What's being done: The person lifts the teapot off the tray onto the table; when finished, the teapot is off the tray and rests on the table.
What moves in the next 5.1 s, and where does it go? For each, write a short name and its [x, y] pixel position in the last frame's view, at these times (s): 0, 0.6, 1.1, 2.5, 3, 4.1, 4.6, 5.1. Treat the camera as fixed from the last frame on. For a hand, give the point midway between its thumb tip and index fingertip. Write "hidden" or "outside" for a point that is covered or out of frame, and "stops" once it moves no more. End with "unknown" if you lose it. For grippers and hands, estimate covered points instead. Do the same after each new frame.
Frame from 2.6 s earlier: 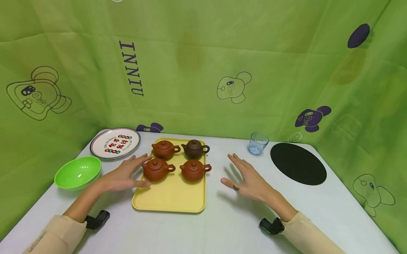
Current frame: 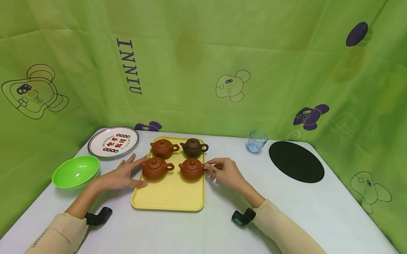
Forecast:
reddish-brown clay teapot: [192, 169] [192, 169] [192, 170] [198, 164] [210, 160] [222, 155] stops
right hand: [204, 168] [204, 167] [204, 167] [211, 160] [223, 156] [235, 153] stops

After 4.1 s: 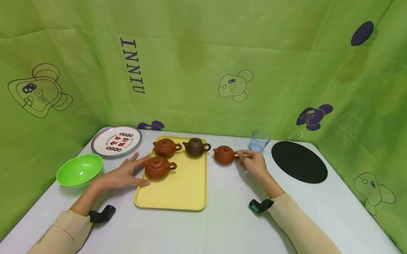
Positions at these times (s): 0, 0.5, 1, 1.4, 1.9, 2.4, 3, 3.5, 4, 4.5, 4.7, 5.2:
right hand: [237, 152] [237, 151] [238, 150] [238, 147] [222, 152] [201, 158] [180, 165] [171, 166] [169, 167] [169, 167] [169, 167] [172, 168]

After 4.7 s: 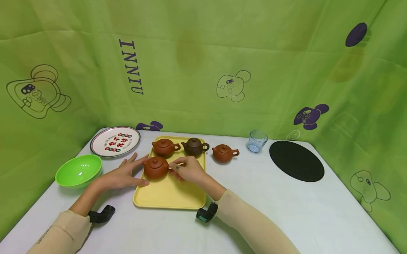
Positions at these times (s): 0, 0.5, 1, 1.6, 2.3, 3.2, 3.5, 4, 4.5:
reddish-brown clay teapot: [156, 168] [159, 171] [167, 170] [187, 166] [215, 162] [242, 164] [249, 163] [252, 160] [252, 158]
right hand: [168, 167] [171, 168] [180, 166] [200, 162] [229, 160] [256, 162] [263, 161] [266, 157] [266, 156]

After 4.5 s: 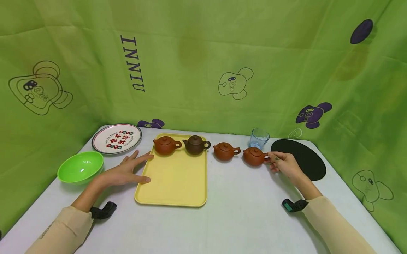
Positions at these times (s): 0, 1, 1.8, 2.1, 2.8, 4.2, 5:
right hand: [268, 154] [269, 152] [252, 143] [238, 141] [210, 142] [203, 147] [202, 149]

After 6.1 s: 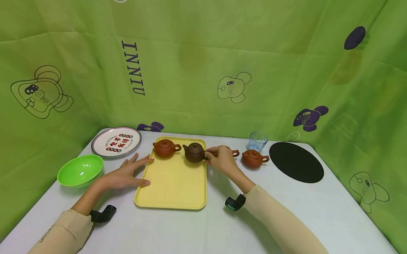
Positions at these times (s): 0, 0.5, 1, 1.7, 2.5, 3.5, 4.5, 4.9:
dark brown clay teapot: [195, 153] [201, 157] [218, 165] [226, 172] stops
right hand: [204, 153] [213, 157] [231, 165] [239, 171] [239, 170] [241, 164] [200, 153] [187, 150]

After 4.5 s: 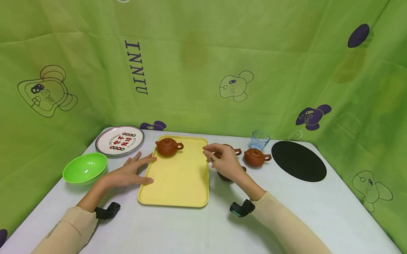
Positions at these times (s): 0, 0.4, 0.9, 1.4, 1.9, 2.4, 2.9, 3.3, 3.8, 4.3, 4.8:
reddish-brown clay teapot: [167, 147] [167, 147] [167, 147] [167, 147] [167, 148] [167, 147] [168, 147] [168, 148] [170, 146] [186, 144] [216, 146]
right hand: [203, 151] [190, 149] [183, 145] [181, 144] [177, 144] [177, 145] [178, 144] [179, 144] [182, 141] [199, 139] [230, 142]

